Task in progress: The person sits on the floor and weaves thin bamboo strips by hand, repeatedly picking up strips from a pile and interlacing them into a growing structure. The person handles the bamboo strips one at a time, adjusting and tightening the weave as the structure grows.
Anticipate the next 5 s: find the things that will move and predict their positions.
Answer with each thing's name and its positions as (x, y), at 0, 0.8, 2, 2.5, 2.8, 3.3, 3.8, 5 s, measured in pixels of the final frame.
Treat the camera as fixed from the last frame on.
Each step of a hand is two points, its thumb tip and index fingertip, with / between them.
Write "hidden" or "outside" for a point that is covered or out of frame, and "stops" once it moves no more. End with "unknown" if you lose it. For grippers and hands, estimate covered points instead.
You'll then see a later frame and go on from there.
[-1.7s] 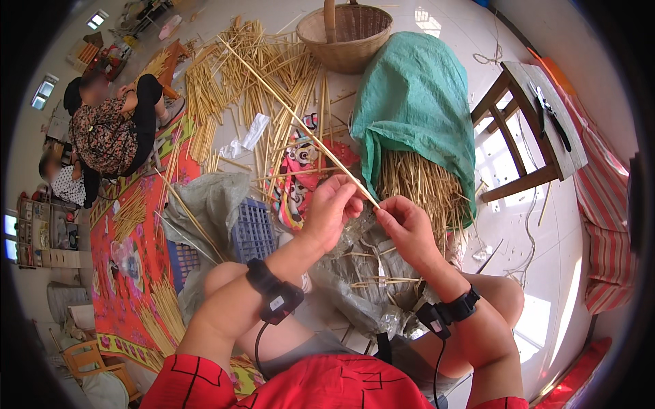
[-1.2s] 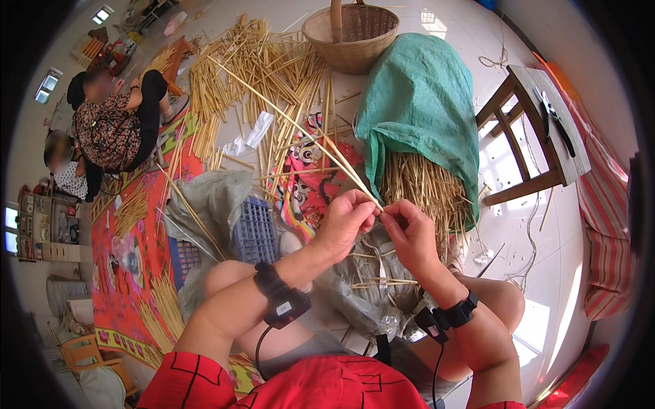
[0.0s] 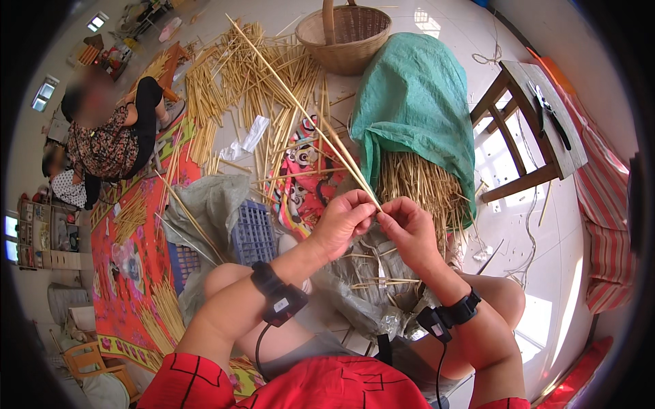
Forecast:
thin pale bamboo strip: (304, 112) (303, 110) (321, 103) (324, 86) (299, 116) (429, 144) (415, 152) (373, 173)
left hand: (372, 206)/(372, 206) (372, 211)/(372, 211) (375, 203)/(377, 205) (366, 240)/(360, 233) (343, 156)/(353, 145) (388, 197)/(396, 195) (398, 189)/(397, 181) (376, 190)/(370, 193)
right hand: (380, 215)/(383, 216) (377, 217)/(379, 219) (384, 209)/(379, 215) (392, 205)/(381, 211) (380, 218)/(375, 219) (418, 184)/(416, 169) (414, 187)/(413, 183) (385, 203)/(383, 203)

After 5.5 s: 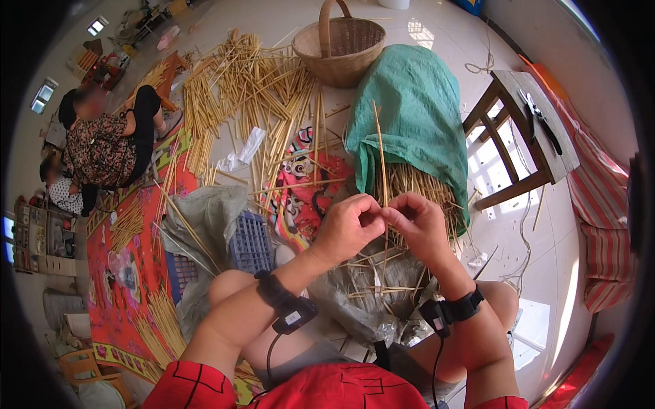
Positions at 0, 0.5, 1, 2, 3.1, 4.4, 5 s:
thin pale bamboo strip: (385, 186) (387, 186) (382, 183) (378, 181) (386, 175) (329, 177) (357, 182)
left hand: (381, 218)/(374, 217) (383, 215)/(378, 215) (381, 209)/(379, 209) (378, 202)/(376, 202) (384, 209)/(380, 201) (331, 173)/(335, 177) (364, 194)/(361, 197)
right hand: (387, 212)/(389, 211) (388, 209)/(392, 205) (389, 203)/(387, 207) (382, 208)/(382, 208) (396, 205)/(397, 204) (398, 256)/(400, 250) (370, 222)/(368, 218)

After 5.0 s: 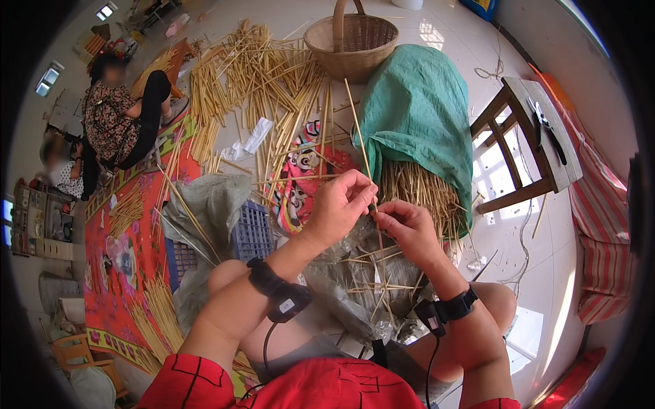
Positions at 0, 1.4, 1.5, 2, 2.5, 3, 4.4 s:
thin pale bamboo strip: (368, 176) (208, 136) (162, 140) (155, 239) (184, 238) stops
left hand: (374, 189)/(371, 191) (186, 113)/(201, 100) (156, 121)/(169, 106) (175, 248)/(176, 244) (202, 257)/(197, 254) (312, 199)/(321, 196) (366, 229)/(365, 215)
right hand: (378, 217)/(376, 213) (465, 167)/(457, 164) (464, 167)/(456, 164) (431, 183)/(426, 185) (419, 189)/(414, 191) (386, 241)/(392, 239) (404, 224)/(407, 230)

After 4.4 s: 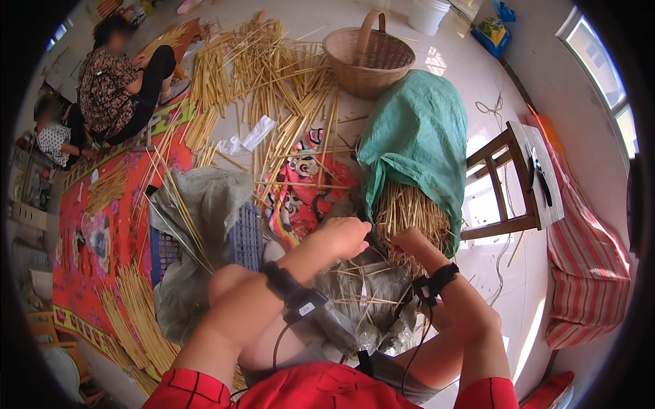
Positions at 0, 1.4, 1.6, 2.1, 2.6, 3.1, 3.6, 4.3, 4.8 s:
long bamboo strip with dry leaves: hidden (454, 178) (399, 153) (362, 159) (385, 164) (381, 165) (381, 168) stops
left hand: (371, 246)/(370, 232) (420, 263)/(430, 251) (403, 223)/(404, 228) (374, 199)/(379, 210) (388, 214)/(385, 221) (386, 212)/(384, 219) (383, 209)/(385, 214) (383, 205)/(392, 209) (384, 207)/(394, 212)
right hand: (399, 243)/(401, 248) (425, 331)/(423, 332) (388, 290)/(389, 291) (383, 273)/(380, 271) (379, 265)/(377, 266) (381, 257)/(375, 264) (379, 261)/(375, 267) (383, 260)/(379, 267) (387, 261)/(385, 265)

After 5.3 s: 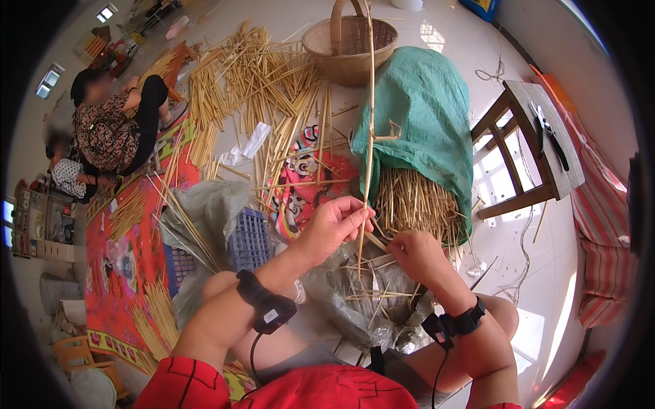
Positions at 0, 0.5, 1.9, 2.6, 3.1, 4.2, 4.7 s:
long bamboo strip with dry leaves: (370, 138) (397, 150) (393, 141) (399, 164) (396, 163) (369, 160) (363, 161)
left hand: (365, 211)/(372, 215) (376, 227)/(385, 232) (373, 231)/(384, 239) (381, 238)/(383, 239) (375, 229)/(374, 231) (362, 211)/(365, 213) (364, 211)/(363, 214)
right hand: (394, 251)/(396, 252) (399, 233)/(400, 232) (384, 229)/(384, 229) (390, 222)/(386, 228) (385, 223)/(379, 227) (366, 240)/(368, 243) (368, 236)/(366, 239)

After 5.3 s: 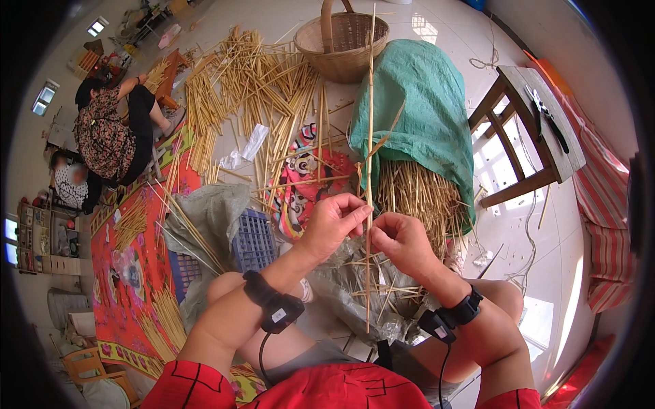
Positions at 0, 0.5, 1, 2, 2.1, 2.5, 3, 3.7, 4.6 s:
long bamboo strip with dry leaves: (369, 164) (365, 159) (360, 154) (355, 152) (352, 152) (352, 152) (353, 153) (352, 154) (356, 159)
right hand: (373, 231)/(373, 236) (370, 234)/(370, 237) (370, 245)/(370, 241) (369, 244)/(369, 243) (367, 244)/(367, 244) (368, 246)/(369, 245) (366, 245)/(367, 245) (366, 245)/(366, 246) (365, 249)/(366, 252)

